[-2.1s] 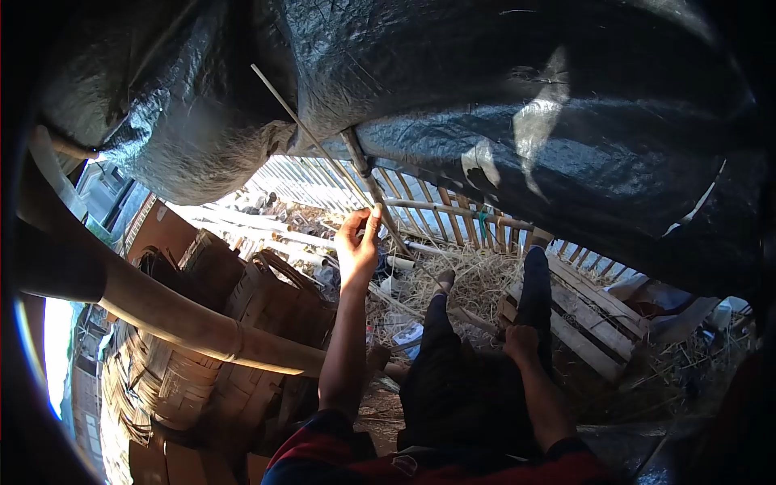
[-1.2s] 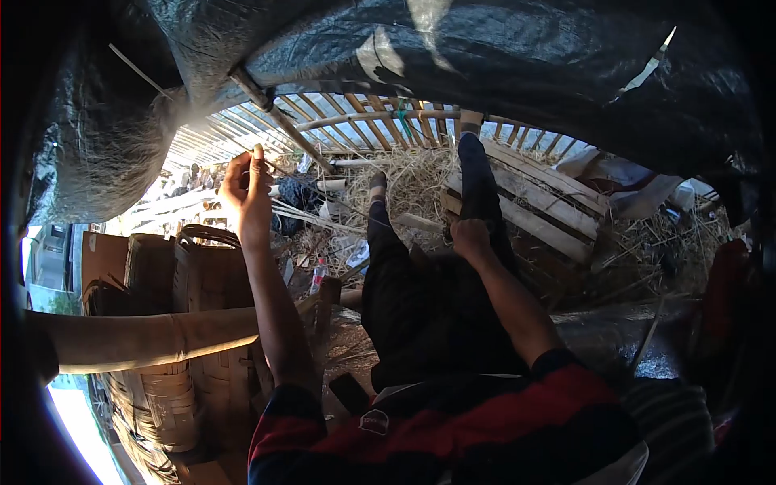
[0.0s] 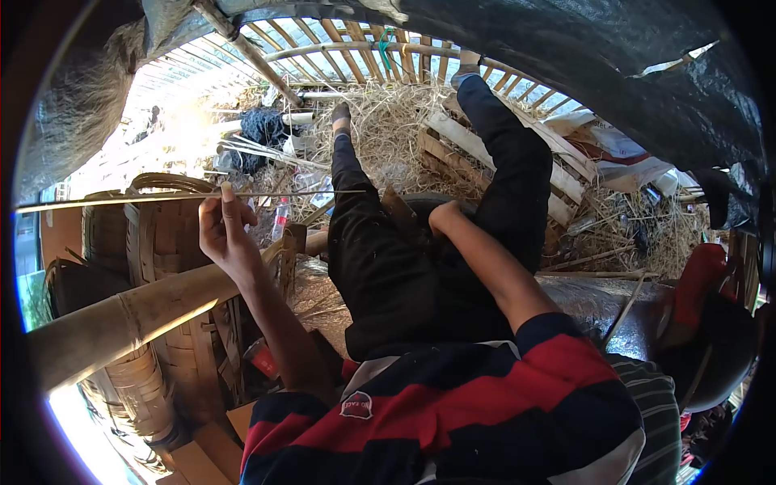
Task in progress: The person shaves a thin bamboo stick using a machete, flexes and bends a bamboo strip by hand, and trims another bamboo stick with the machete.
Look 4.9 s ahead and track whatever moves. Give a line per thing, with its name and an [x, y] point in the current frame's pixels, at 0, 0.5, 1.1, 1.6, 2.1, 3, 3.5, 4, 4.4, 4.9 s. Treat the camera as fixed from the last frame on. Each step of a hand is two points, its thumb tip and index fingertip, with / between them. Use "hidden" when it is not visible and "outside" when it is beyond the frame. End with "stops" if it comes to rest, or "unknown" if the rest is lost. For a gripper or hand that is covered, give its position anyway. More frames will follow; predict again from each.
thin bamboo stick: [212, 195] [226, 192] [276, 128] [426, 71] [416, 92] [411, 110] [396, 91] [356, 192] [396, 144] [403, 94]
left hand: [225, 190]/[231, 199] [236, 188]/[242, 194] [330, 193]/[325, 179] [370, 194]/[363, 181] [320, 181]/[310, 178] [337, 242]/[327, 223] [405, 281]/[404, 249] [326, 195]/[313, 167] [208, 188]/[211, 178] [206, 171]/[209, 158]
right hand: [444, 231]/[443, 223] [425, 206]/[425, 189] [426, 178]/[430, 185] [460, 143]/[460, 153] [438, 143]/[446, 156] [437, 162]/[440, 180] [455, 168]/[439, 181] [499, 209]/[497, 199] [612, 176]/[612, 166] [586, 169]/[613, 122]

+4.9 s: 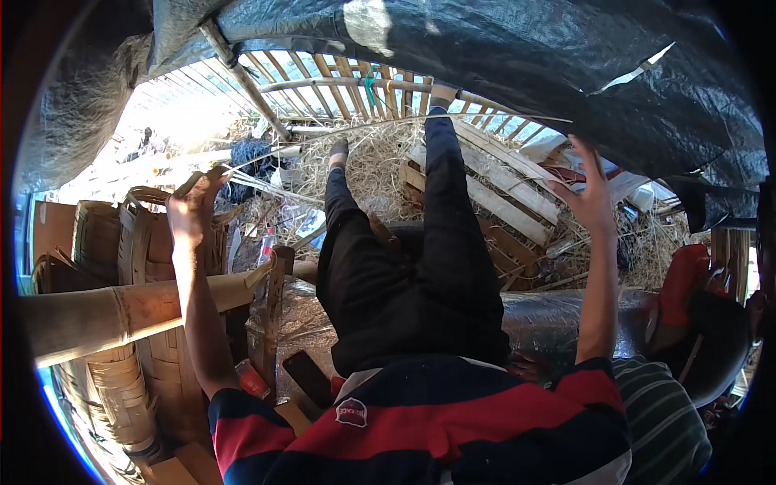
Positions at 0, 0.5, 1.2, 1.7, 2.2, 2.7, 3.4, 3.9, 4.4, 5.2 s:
thin bamboo stick: [388, 121] [391, 137] [384, 121] [386, 127] [389, 151] [412, 195] [351, 129] [290, 110] [296, 95] [346, 97]
left hand: [209, 179]/[214, 167] [226, 181]/[226, 174] [218, 182]/[217, 174] [223, 194]/[220, 196] [234, 192]/[224, 194] [387, 202]/[376, 201] [297, 211]/[294, 213] [297, 179]/[307, 180] [303, 177]/[314, 181] [340, 189]/[348, 194]
right hand: [552, 178]/[572, 133] [558, 153]/[578, 129] [567, 155]/[572, 154] [553, 162]/[561, 159] [550, 163]/[557, 158] [444, 195]/[445, 190] [510, 210]/[514, 199] [451, 276]/[453, 267] [450, 279]/[452, 269] [448, 264]/[447, 251]

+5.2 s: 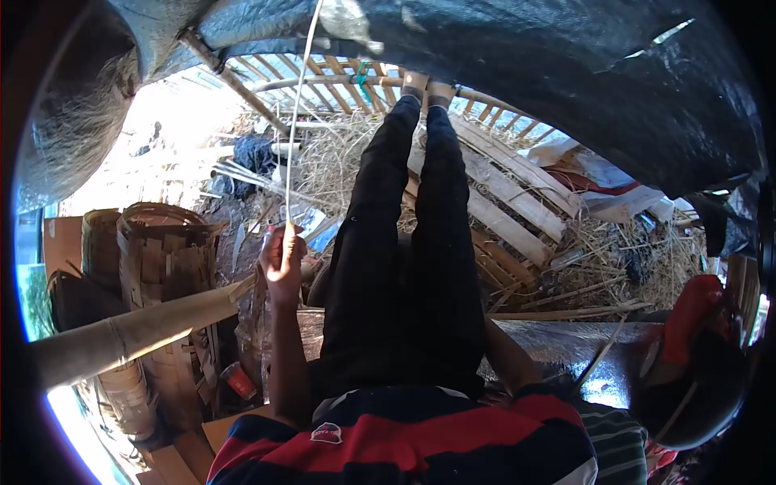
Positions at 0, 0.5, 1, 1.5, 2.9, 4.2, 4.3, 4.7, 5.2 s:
thin bamboo stick: [293, 127] [355, 124] [365, 147] [351, 148] [391, 221] [450, 228] [451, 230] [448, 235] [430, 246]
dark-bladed machete: hidden [535, 293] [524, 274] [507, 322] [423, 227] [418, 240] [412, 243] [414, 243] [407, 243]
left hand: [290, 230]/[300, 233] [326, 214]/[334, 214] [324, 197]/[323, 199] [297, 255]/[301, 252] [335, 281]/[349, 275] [423, 260]/[424, 253] [419, 261]/[423, 254] [417, 264]/[421, 263] [393, 275]/[395, 275]
right hand: [431, 283]/[433, 269] [578, 311]/[578, 283] [573, 309]/[580, 286] [552, 334]/[557, 322] [467, 294]/[465, 282] [450, 306]/[469, 295] [445, 307]/[465, 293] stops

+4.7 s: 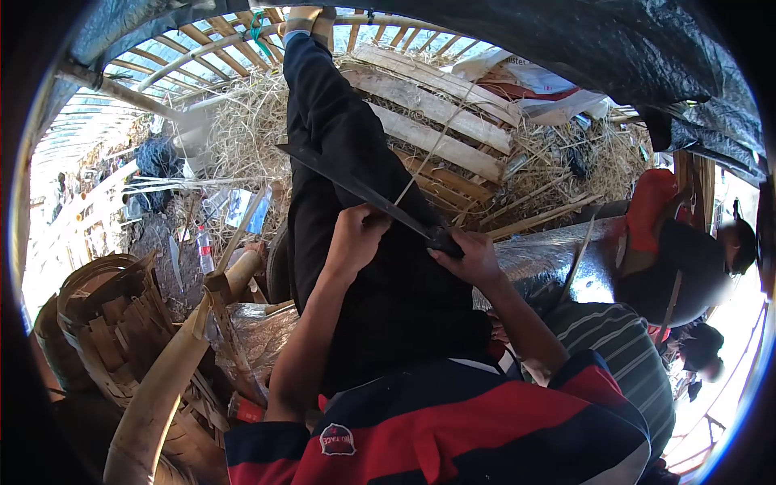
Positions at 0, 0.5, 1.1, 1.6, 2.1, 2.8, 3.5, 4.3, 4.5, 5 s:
thin bamboo stick: [413, 179] [395, 197] [403, 201] [389, 212] [363, 224] [369, 236] [356, 251] [348, 259] [334, 264] [337, 272]
dark-bladed machete: [373, 198] [366, 200] [358, 211] [355, 217] [365, 213] [356, 214] [359, 213] [362, 209] [366, 209] [357, 215]
left hand: [388, 223]/[390, 220] [364, 244]/[365, 242] [378, 235]/[381, 234] [357, 248]/[357, 246] [316, 275]/[316, 271] [339, 271]/[338, 265] [315, 297]/[313, 291] [304, 304]/[303, 299] [282, 316]/[281, 311] [294, 316]/[292, 311]

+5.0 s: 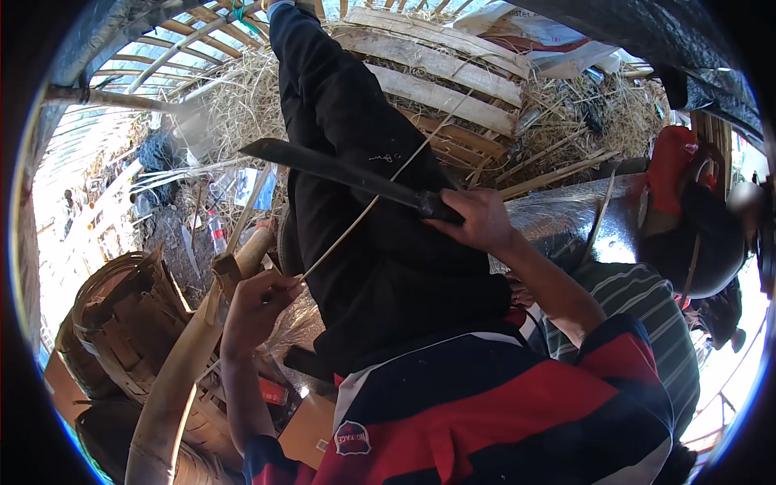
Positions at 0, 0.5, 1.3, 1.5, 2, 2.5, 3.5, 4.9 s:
thin bamboo stick: [339, 240] [336, 241] [312, 251] [314, 250] [301, 276] [283, 300] [253, 200] [354, 230]
dark-bladed machete: [356, 177] [358, 173] [365, 165] [374, 160] [364, 166] [367, 164] [489, 124] [364, 180]
left hand: [297, 291]/[295, 286] [290, 301]/[288, 297] [249, 327]/[248, 319] [249, 327]/[248, 319] [228, 378]/[227, 377] [207, 422]/[204, 424] [227, 295]/[228, 291] [323, 275]/[319, 270]
right hand: [432, 223]/[446, 199] [432, 221]/[445, 195] [433, 217]/[451, 196] [439, 218]/[456, 193] [435, 222]/[450, 193] [436, 220]/[454, 198] [515, 168]/[507, 187] [436, 229]/[450, 201]

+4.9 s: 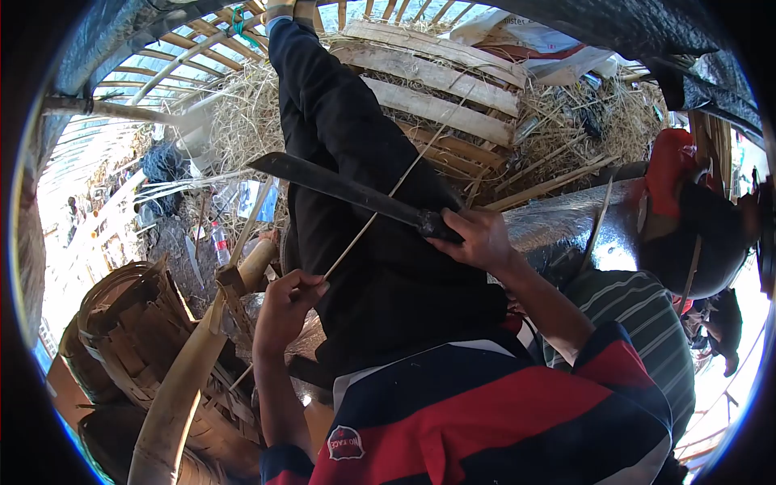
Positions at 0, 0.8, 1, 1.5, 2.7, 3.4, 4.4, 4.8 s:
thin bamboo stick: [352, 244] [341, 259] [337, 263] [320, 274] [300, 296] [282, 312] [321, 283] [321, 299]
dark-bladed machete: [361, 195] [358, 193] [359, 193] [360, 194] [358, 202] [365, 201] [474, 188] [384, 177]
left hand: [322, 287]/[319, 282] [310, 303]/[307, 300] [300, 314]/[297, 310] [276, 333]/[274, 329] [240, 389]/[238, 386] [223, 410]/[219, 413] [267, 349]/[262, 346] [253, 382]/[251, 379]
right hand: [432, 242]/[445, 215] [431, 239]/[442, 213] [430, 240]/[444, 214] [433, 241]/[444, 214] [431, 244]/[442, 217] [436, 244]/[448, 219] [477, 224]/[486, 211] [443, 242]/[460, 220]

